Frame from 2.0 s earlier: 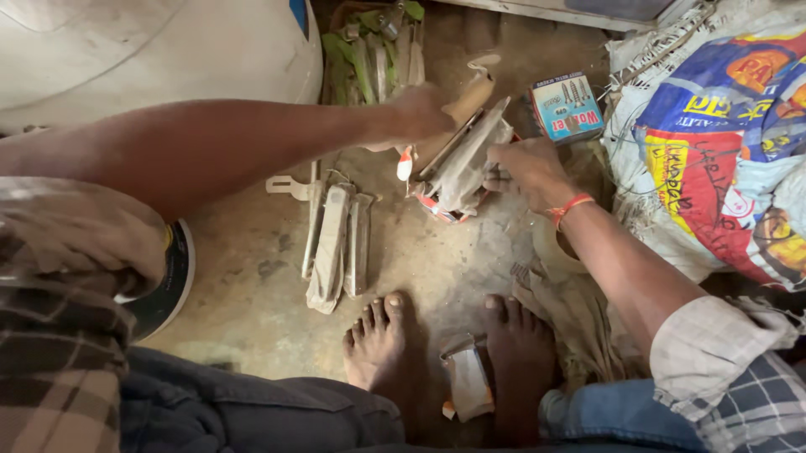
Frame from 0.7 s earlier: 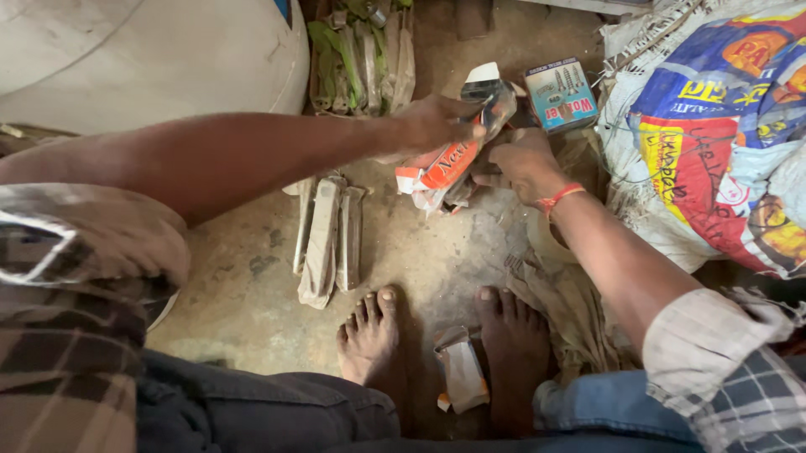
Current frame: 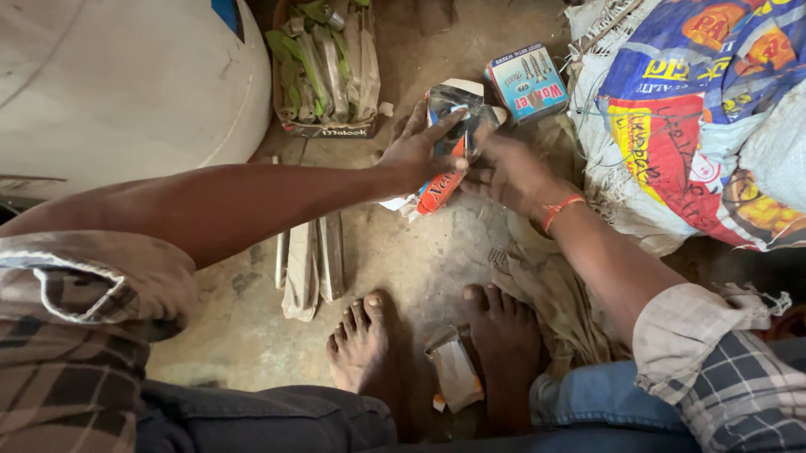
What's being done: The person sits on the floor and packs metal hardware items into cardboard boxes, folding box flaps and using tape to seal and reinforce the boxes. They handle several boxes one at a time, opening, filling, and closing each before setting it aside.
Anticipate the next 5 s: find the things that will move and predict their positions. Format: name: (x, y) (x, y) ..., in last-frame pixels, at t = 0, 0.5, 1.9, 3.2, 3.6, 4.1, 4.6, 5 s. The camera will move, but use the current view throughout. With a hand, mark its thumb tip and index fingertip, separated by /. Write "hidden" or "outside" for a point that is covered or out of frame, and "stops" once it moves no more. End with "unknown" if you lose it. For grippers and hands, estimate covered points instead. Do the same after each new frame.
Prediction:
orange Next cardboard box: (446, 157) (449, 154) (444, 147) (450, 136) (413, 138) (423, 134) (415, 143) (413, 143)
left hand: (461, 168)/(462, 109) (462, 182)/(445, 94) (402, 186)/(451, 158) (451, 202)/(421, 101) (373, 128)/(373, 123) (389, 119)/(390, 128) (366, 142)/(377, 139) (365, 147)/(375, 152)
right hand: (483, 132)/(464, 144) (469, 153)/(461, 151) (462, 136)/(463, 141) (466, 138)/(461, 145) (469, 109)/(504, 107) (398, 145)/(417, 130) (402, 158)/(469, 124) (404, 161)/(469, 116)

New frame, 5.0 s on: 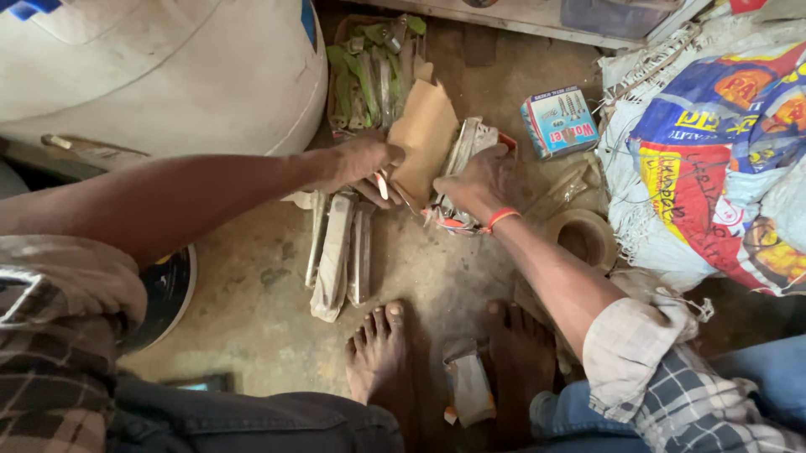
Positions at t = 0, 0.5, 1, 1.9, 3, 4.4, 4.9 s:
orange Next cardboard box: (443, 164) (442, 167) (440, 166) (431, 170) (490, 75) outside outside
bundle of long plastic-wrapped metal fittings: (466, 161) (481, 176) (527, 167) (521, 182) (535, 178) stops
left hand: (399, 162)/(406, 168) (397, 165)/(399, 167) (381, 165)/(382, 170) (393, 172)/(384, 167) (436, 40)/outside outside outside
right hand: (431, 180)/(497, 145) (467, 164)/(477, 161) (518, 154)/(518, 145) (474, 178)/(488, 149) (541, 114)/(534, 108) outside outside

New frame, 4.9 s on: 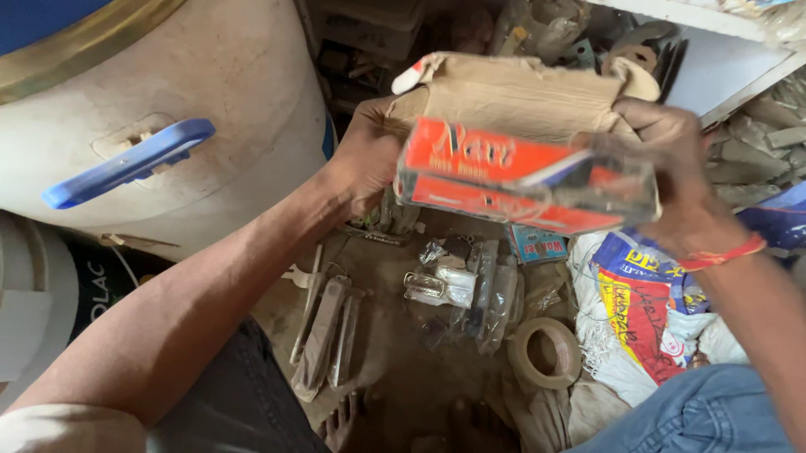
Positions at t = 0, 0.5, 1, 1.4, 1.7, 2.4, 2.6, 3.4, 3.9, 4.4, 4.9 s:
orange Next cardboard box: (523, 148) (489, 207) (525, 144) (508, 164) (501, 145) (502, 134) (506, 131) (484, 204) (526, 144) (492, 136) (497, 150)
left hand: (450, 134)/(441, 118) (444, 132)/(449, 104) (446, 124)/(455, 88) (456, 131)/(460, 113) (456, 138)/(453, 124) (444, 146)/(447, 127) (459, 132)/(451, 109) (470, 124)/(485, 123) (456, 166)/(472, 53) (491, 173)/(450, 24) (471, 124)/(449, 82)
right hand: (596, 128)/(583, 133) (548, 163)/(547, 114) (593, 124)/(577, 113) (539, 133)/(557, 108) (559, 121)/(571, 82) (541, 178)/(532, 161) (554, 153)/(547, 139) (518, 168)/(529, 94) (554, 126)/(553, 98) (517, 154)/(521, 81) (511, 150)/(522, 66)

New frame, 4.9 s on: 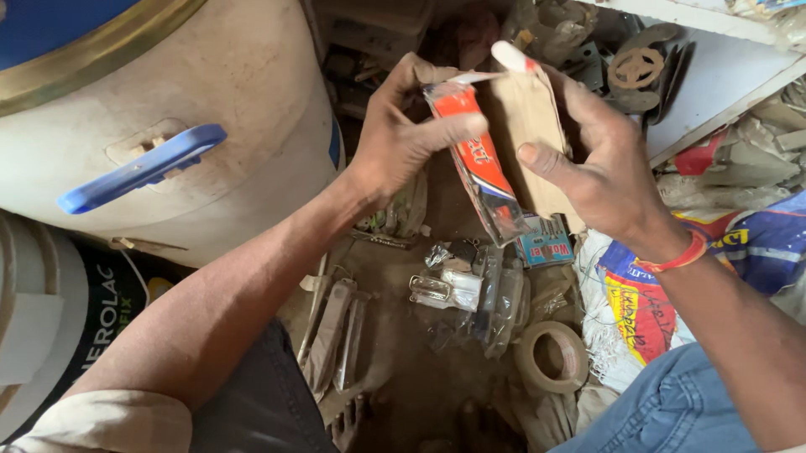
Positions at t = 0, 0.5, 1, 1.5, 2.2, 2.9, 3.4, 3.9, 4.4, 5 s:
orange Next cardboard box: (504, 154) (498, 131) (484, 105) (491, 118) (477, 106) (492, 144) (488, 142) (485, 142) (485, 140) (496, 167)
left hand: (478, 128)/(456, 86) (425, 66)/(430, 72) (370, 47)/(411, 10) (372, 75)/(422, 7) (419, 82)/(428, 82) (438, 124)/(422, 63) (431, 115)/(422, 57) (433, 96)/(402, 62) (430, 78)/(447, 73) (438, 69)/(438, 37)
right hand: (519, 153)/(529, 69) (541, 130)/(538, 127) (609, 83)/(585, 81) (623, 74)/(609, 75) (591, 96)/(583, 98) (562, 123)/(560, 98) (550, 127)/(548, 90) (569, 116)/(557, 122) (567, 119)/(558, 104) (590, 100)/(614, 74)

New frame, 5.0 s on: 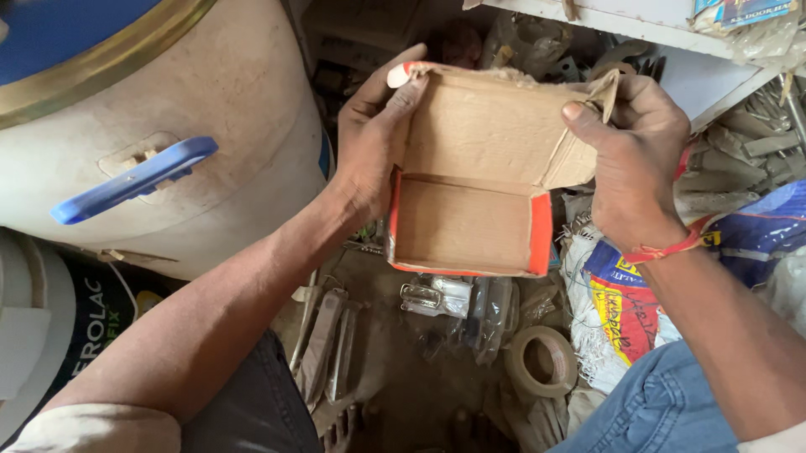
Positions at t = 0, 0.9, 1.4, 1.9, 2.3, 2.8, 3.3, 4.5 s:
orange Next cardboard box: (481, 176) (503, 182) (507, 166) (477, 129) (481, 114) (518, 101) (518, 86) (570, 153)
left hand: (423, 83)/(423, 52) (443, 140)/(432, 43) (461, 130)/(469, 128) (404, 108)/(422, 119) (393, 78)/(415, 77) (434, 103)/(433, 55) (447, 100)/(433, 57) (528, 220)/(517, 124)
right hand: (569, 111)/(589, 86) (592, 96)/(625, 99) (617, 74)/(635, 78) (563, 150)/(548, 79) (544, 162)/(559, 45) (630, 96)/(588, 83) (598, 89)/(574, 79) (578, 111)/(540, 104)

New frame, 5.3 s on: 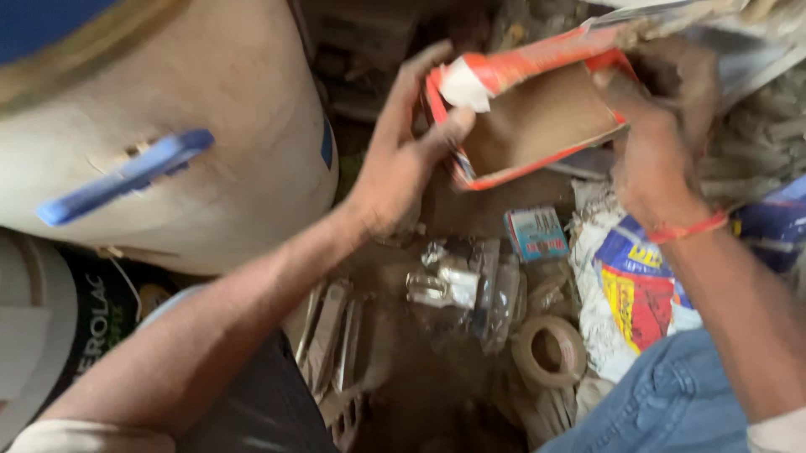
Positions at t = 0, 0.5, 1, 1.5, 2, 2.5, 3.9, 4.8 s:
orange Next cardboard box: (535, 101) (469, 128) (471, 103) (471, 110) (467, 128) (453, 141) (454, 239) (440, 231)
small white hardware packet: (460, 284) (460, 284) (447, 279) (445, 282) (456, 312) hidden (484, 249) (450, 260)
packet of shiny metal loop fittings: (427, 288) (427, 288) (427, 288) (432, 308) (445, 366) stops
small square metal fitting in clear plastic: (447, 254) (447, 254) (447, 254) (447, 254) (447, 254) (415, 309) hidden (479, 244)
left hand: (470, 109)/(445, 42) (415, 79)/(419, 85) (394, 82)/(396, 88) (403, 88)/(402, 81) (412, 115)/(422, 127) (409, 135)/(409, 136) (432, 274)/(415, 260) (420, 259)/(409, 269)
right hand: (613, 79)/(650, 44) (587, 92)/(560, 116) (459, 301)/(446, 223) (469, 293)/(447, 260) (439, 287)/(447, 268) (423, 339)/(409, 312) (481, 241)/(479, 231) (495, 231)/(498, 216)

